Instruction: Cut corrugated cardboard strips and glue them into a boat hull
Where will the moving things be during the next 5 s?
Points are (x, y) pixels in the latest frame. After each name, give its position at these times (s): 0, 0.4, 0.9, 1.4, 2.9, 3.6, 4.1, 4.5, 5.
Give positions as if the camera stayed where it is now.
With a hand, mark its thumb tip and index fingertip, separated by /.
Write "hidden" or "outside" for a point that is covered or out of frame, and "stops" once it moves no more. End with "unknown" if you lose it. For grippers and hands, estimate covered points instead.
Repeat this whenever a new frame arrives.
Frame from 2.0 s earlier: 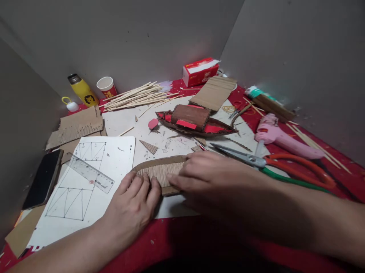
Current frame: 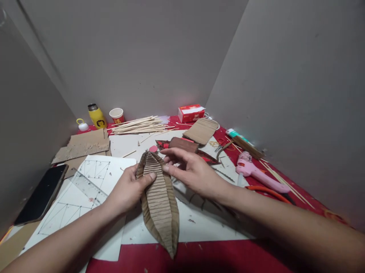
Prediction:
corrugated cardboard boat hull: (159, 203) (159, 214) (159, 219) (159, 222) (160, 212) (159, 216) (160, 217) (160, 218) (154, 204)
left hand: (160, 173)/(163, 169) (167, 186)/(168, 183) (166, 189)/(168, 188) (167, 190)/(170, 183) (161, 176)/(163, 172) (165, 180)/(166, 173) (164, 182)/(166, 172) (167, 179)/(169, 175) (156, 168)/(155, 170)
right hand: (165, 167)/(159, 157) (165, 179)/(161, 179) (163, 178)/(158, 174) (163, 176)/(158, 177) (165, 172)/(157, 170) (166, 174)/(160, 175) (169, 172)/(161, 177) (166, 172)/(157, 174) (188, 169)/(180, 166)

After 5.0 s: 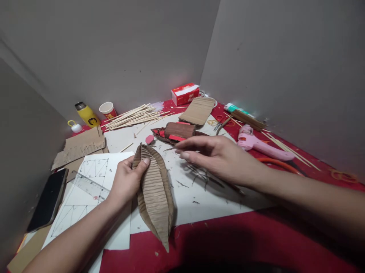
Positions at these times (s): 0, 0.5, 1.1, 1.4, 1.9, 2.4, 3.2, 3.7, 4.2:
corrugated cardboard boat hull: (154, 194) (149, 182) (153, 184) (155, 187) (155, 185) (148, 173) (155, 176) (158, 177) (161, 176)
scissors with orange and green handles: (268, 163) (245, 165) (280, 178) (233, 160) (200, 171) (216, 175) (228, 164) stops
left hand: (151, 159)/(152, 161) (148, 156)/(145, 156) (144, 156)/(145, 159) (148, 158)/(149, 161) (147, 158)/(149, 160) (137, 152)/(137, 152) (144, 162)/(147, 161) (153, 205)/(161, 186) (162, 193)/(166, 186)
right hand: (182, 154)/(175, 152) (282, 182)/(266, 171) (283, 185)/(275, 172) (206, 178)/(221, 165) (194, 187)/(202, 188) (222, 185)/(222, 177) (170, 192)/(170, 196) (181, 194)/(180, 199) (182, 188)/(187, 198)

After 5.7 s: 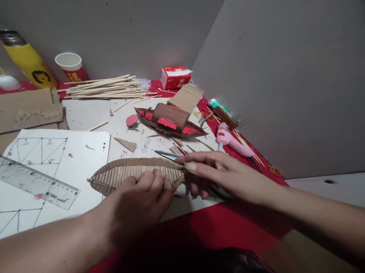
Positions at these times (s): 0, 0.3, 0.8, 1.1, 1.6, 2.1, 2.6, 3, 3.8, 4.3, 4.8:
corrugated cardboard boat hull: (136, 174) (134, 176) (167, 178) (136, 195) (149, 209) (147, 208) (148, 208) (150, 203) (161, 193) (170, 180) (171, 177)
left hand: (157, 196)/(168, 183) (156, 197)/(168, 182) (178, 187)/(177, 185) (166, 168)/(166, 166) (177, 169)/(176, 168) (170, 167)/(175, 169) (171, 166)/(175, 168) (169, 164)/(171, 167) (179, 170)/(176, 166) (144, 239)/(155, 211) (152, 221)/(163, 208)
right hand: (178, 169)/(175, 168) (172, 184)/(185, 185) (174, 171)/(173, 176) (175, 168)/(169, 173) (175, 162)/(186, 172) (178, 172)/(181, 176) (172, 167)/(179, 173) (176, 162)/(172, 165) (180, 163)/(174, 168) (181, 160)/(175, 162) (182, 161)/(178, 163)

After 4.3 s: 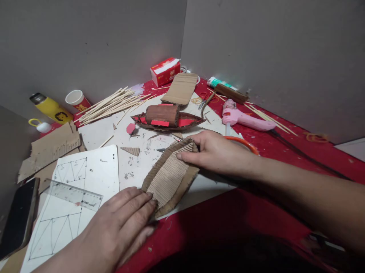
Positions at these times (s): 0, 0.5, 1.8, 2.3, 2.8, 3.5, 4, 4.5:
corrugated cardboard boat hull: (170, 176) (172, 173) (168, 173) (163, 181) (165, 179) (168, 178) stops
left hand: (151, 228)/(158, 205) (157, 213)/(170, 202) (162, 242)/(185, 220) unknown
right hand: (178, 156)/(175, 159) (180, 156)/(178, 159) (187, 190)/(174, 190) (180, 189)/(174, 189) (187, 188)/(173, 189) (186, 191)/(173, 190) (184, 198)/(167, 193) (183, 195)/(168, 192)

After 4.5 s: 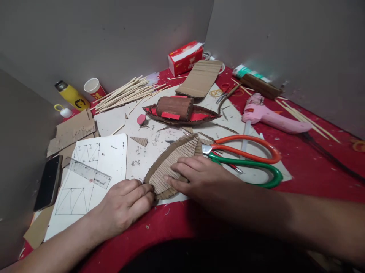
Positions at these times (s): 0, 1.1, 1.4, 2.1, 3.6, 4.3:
corrugated cardboard boat hull: (171, 167) (173, 162) (169, 157) (147, 187) (142, 190) (139, 191)
left hand: (148, 201)/(155, 198) (138, 193)/(139, 164) (150, 205)/(141, 159) (125, 156)/(132, 152) (132, 156)/(141, 150) (133, 155)/(141, 150)
right hand: (184, 185)/(170, 181) (171, 193)/(158, 187) (163, 186)/(153, 176) (136, 154)/(128, 138) (140, 158)/(139, 160) (137, 161)/(135, 162)

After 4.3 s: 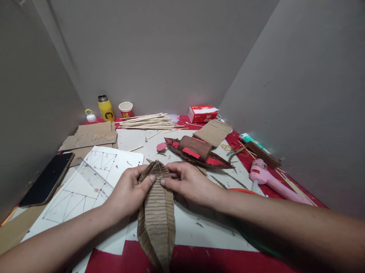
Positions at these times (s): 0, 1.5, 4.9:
pink hot glue gun: (270, 180) (270, 180) (211, 216)
left hand: (160, 175)/(166, 173) (164, 179)/(166, 174) (156, 174)/(153, 168)
right hand: (160, 182)/(158, 183) (163, 173)/(159, 175) (197, 229)/(213, 230)

